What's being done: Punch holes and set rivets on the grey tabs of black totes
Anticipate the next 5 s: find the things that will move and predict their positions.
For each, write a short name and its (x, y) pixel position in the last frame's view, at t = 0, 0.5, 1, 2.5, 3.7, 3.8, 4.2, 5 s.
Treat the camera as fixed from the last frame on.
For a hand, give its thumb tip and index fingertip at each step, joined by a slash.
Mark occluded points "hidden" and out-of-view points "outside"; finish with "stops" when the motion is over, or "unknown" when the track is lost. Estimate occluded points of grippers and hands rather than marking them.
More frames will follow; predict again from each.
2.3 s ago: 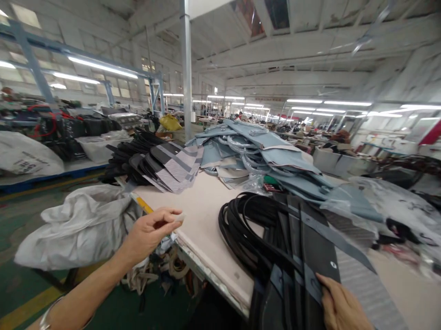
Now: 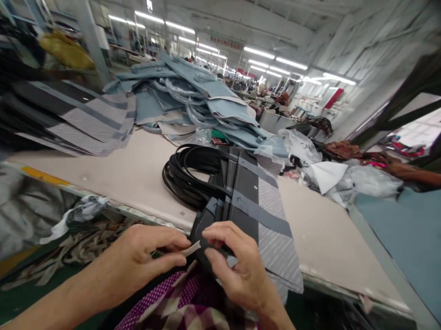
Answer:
beige tape strip: (191, 248) (211, 241) (226, 225) (225, 199) (235, 229) (241, 229) (244, 231) (235, 214)
black tote panel with striped lining: (258, 215) (258, 215) (258, 215) (258, 215) (318, 237) (323, 239) stops
left hand: (183, 255)/(187, 256) (210, 238)/(213, 234) (220, 225)/(220, 235) (225, 200)/(224, 202) (236, 227)/(227, 233) (240, 229)/(229, 235) (242, 234)/(229, 237) (231, 212)/(231, 221)
right hand: (212, 250)/(201, 239) (217, 245)/(214, 247) (234, 230)/(226, 229) (251, 183)/(256, 187) unknown

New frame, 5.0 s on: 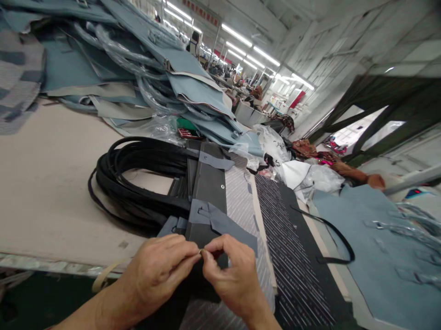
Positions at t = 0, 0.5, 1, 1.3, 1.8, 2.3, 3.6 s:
beige tape strip: (201, 251) (187, 237) (182, 237) (179, 235) (179, 264) (198, 283) (188, 245)
black tote panel with striped lining: (226, 215) (226, 215) (226, 215) (224, 222) (269, 220) (308, 255) (294, 247)
left hand: (195, 253)/(195, 264) (186, 238)/(183, 245) (182, 239)/(180, 245) (179, 235)/(174, 247) (166, 264)/(168, 263) (195, 292)/(193, 288) (187, 248)/(184, 259)
right hand: (210, 252)/(205, 259) (222, 184)/(227, 189) (218, 187)/(225, 188) (193, 200)/(197, 193) (281, 184)/(274, 187) (369, 251)/(374, 260) (227, 193)/(228, 199)

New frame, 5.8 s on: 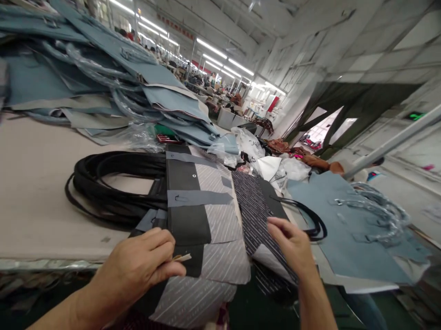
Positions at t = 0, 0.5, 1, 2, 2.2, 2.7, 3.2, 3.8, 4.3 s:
beige tape strip: (182, 258) (172, 252) hidden hidden hidden (156, 228) (176, 238) (181, 259) (174, 248)
black tote panel with striped lining: (205, 200) (205, 200) (205, 200) (205, 200) (205, 200) (186, 165) (271, 205) (268, 225) (268, 225)
left hand: (187, 266)/(167, 265) (174, 258)/(168, 258) (162, 232)/(166, 240) (162, 225)/(161, 234) (161, 226)/(161, 235) (158, 228)/(161, 234) (173, 245)/(163, 246) (185, 268)/(164, 267) (170, 247)/(171, 252)
right hand: (272, 226)/(270, 222) (183, 255)/(174, 262) (185, 202)/(184, 205) (193, 173)/(200, 176) (180, 183)/(182, 182) (197, 170)/(193, 173) (314, 199)/(307, 202) (194, 259)/(187, 253) (181, 248)/(173, 257)

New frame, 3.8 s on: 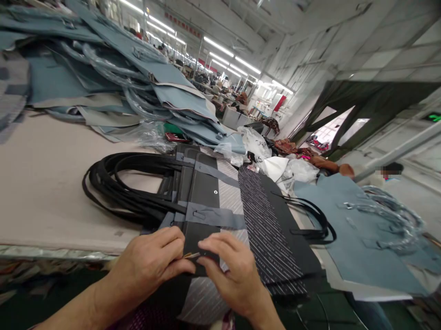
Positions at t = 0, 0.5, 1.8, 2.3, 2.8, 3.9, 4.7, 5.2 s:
beige tape strip: (191, 256) (184, 244) (172, 239) hidden hidden hidden (172, 236) (177, 249)
black tote panel with striped lining: (219, 215) (219, 215) (215, 210) (245, 201) hidden (263, 219) stops
black tote panel with striped lining: hidden hidden hidden (211, 214) (211, 214) (211, 214) (207, 214) (237, 193)
left hand: (196, 265)/(175, 262) (180, 243)/(181, 249) (169, 239)/(168, 247) unknown
right hand: (205, 256)/(198, 249) (191, 245)/(184, 253) (181, 205)/(183, 200) (265, 174)/(259, 177) unknown

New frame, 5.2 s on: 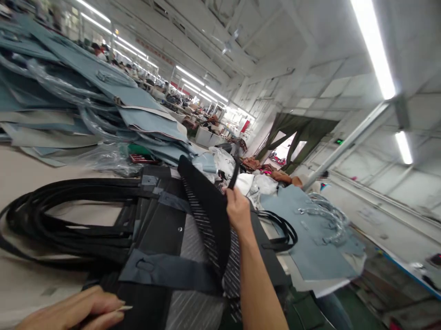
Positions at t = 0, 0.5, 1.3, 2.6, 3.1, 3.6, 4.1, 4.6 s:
beige tape strip: (143, 293) (150, 313) (147, 299) (116, 302) (135, 307) (154, 311) (133, 326) hidden
black tote panel with striped lining: (210, 215) (251, 239) (233, 243) (233, 243) (233, 243) hidden hidden hidden
black tote panel with striped lining: (181, 266) (181, 266) (181, 266) (181, 252) (221, 239) (252, 248) (243, 248) (243, 248)
right hand: (219, 193)/(214, 196) (287, 229)/(289, 234) (157, 294)/(148, 305) (132, 256)/(139, 244) (233, 203)/(229, 205) (281, 236)/(283, 235) (151, 318)/outside (177, 238)/(174, 240)

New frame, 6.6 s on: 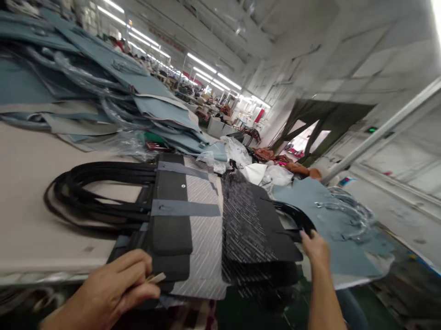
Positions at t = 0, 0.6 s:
beige tape strip: (157, 278) (143, 277)
black tote panel with striped lining: (256, 223) (237, 229)
left hand: (156, 286)/(140, 294) (147, 282)/(135, 288)
right hand: (299, 221)/(300, 225) (152, 278)/(142, 283)

